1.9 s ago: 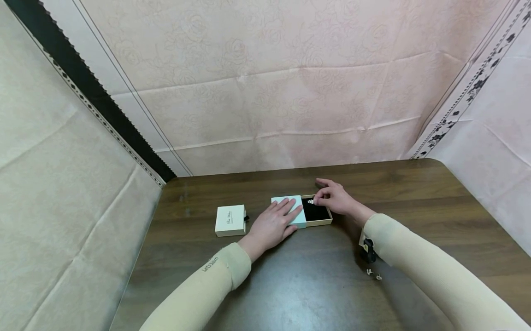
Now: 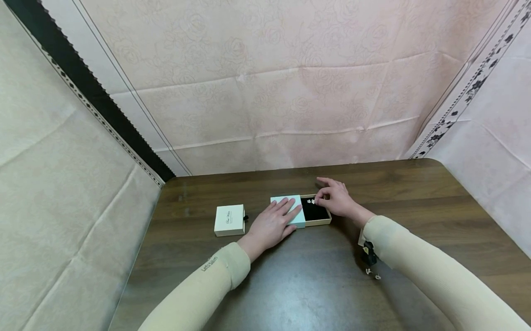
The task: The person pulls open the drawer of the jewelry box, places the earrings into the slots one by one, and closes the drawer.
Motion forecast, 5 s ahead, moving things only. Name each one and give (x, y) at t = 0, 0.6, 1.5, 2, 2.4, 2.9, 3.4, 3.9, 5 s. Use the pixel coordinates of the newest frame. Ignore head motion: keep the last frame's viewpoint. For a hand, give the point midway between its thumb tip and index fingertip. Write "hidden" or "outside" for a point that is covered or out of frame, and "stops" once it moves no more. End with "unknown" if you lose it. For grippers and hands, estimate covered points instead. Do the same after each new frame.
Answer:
small flower-shaped earring: (313, 201) (314, 201) (328, 240) (327, 251) (326, 254) hidden hidden hidden (322, 206)
right hand: (315, 202) (316, 203) (331, 240) (331, 251) (327, 253) (322, 252) (324, 252) (325, 249) (320, 203)

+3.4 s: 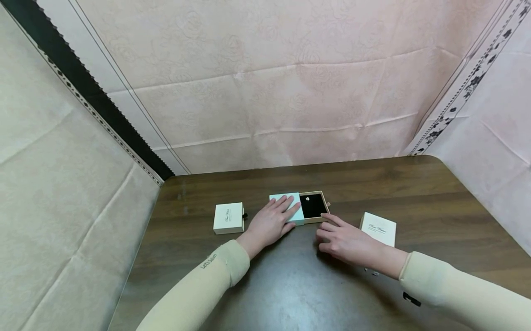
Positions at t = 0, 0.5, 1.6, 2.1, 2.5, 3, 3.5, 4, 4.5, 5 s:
right hand: (322, 249) (323, 246) (319, 201) (315, 198) (313, 197) (313, 196) (311, 197) (312, 196) stops

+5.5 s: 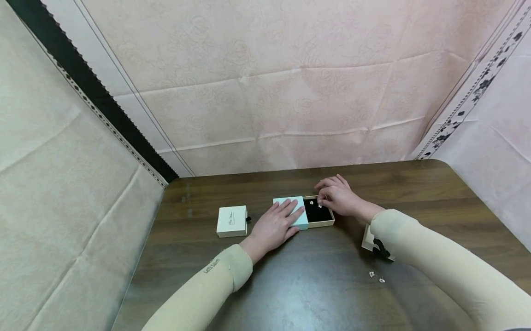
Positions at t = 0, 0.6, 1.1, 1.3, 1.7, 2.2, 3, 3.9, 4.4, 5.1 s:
right hand: (318, 204) (319, 204) (319, 203) (322, 198) (330, 203) (330, 209) (330, 210) (330, 209) (320, 210) (314, 211)

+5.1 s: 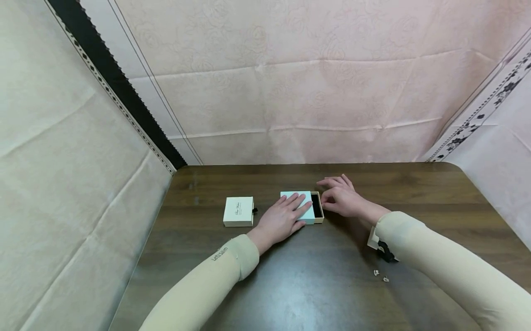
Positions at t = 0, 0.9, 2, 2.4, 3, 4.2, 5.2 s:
cream jewelry box with drawer: (376, 241) (376, 241) (376, 241) (376, 241) (394, 241) (393, 238) (382, 219)
right hand: (322, 207) (314, 207) (331, 203) (347, 204) (373, 223) (376, 236) (366, 220)

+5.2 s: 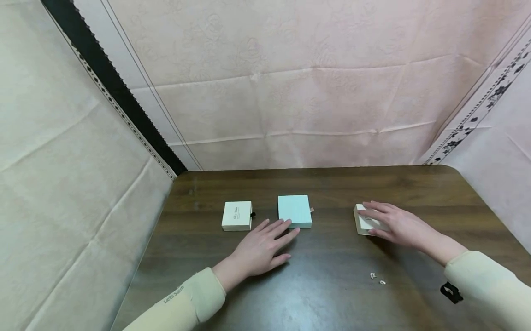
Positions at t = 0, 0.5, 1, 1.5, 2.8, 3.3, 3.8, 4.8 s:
cream jewelry box with drawer: (372, 220) (371, 219) (370, 218) (368, 219) (361, 215) (356, 216) stops
left hand: (293, 243) (296, 244) (296, 245) (298, 246) stops

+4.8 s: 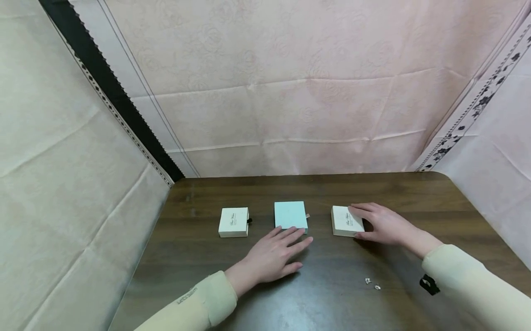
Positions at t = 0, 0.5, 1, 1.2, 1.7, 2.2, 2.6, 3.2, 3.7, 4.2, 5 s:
left hand: (306, 252) (322, 248) (338, 237) (341, 232) (350, 230) stops
right hand: (350, 221) (346, 220) (354, 220) (360, 219) (366, 215) (363, 215) (359, 215) (357, 216) (356, 219) (357, 220) (362, 220)

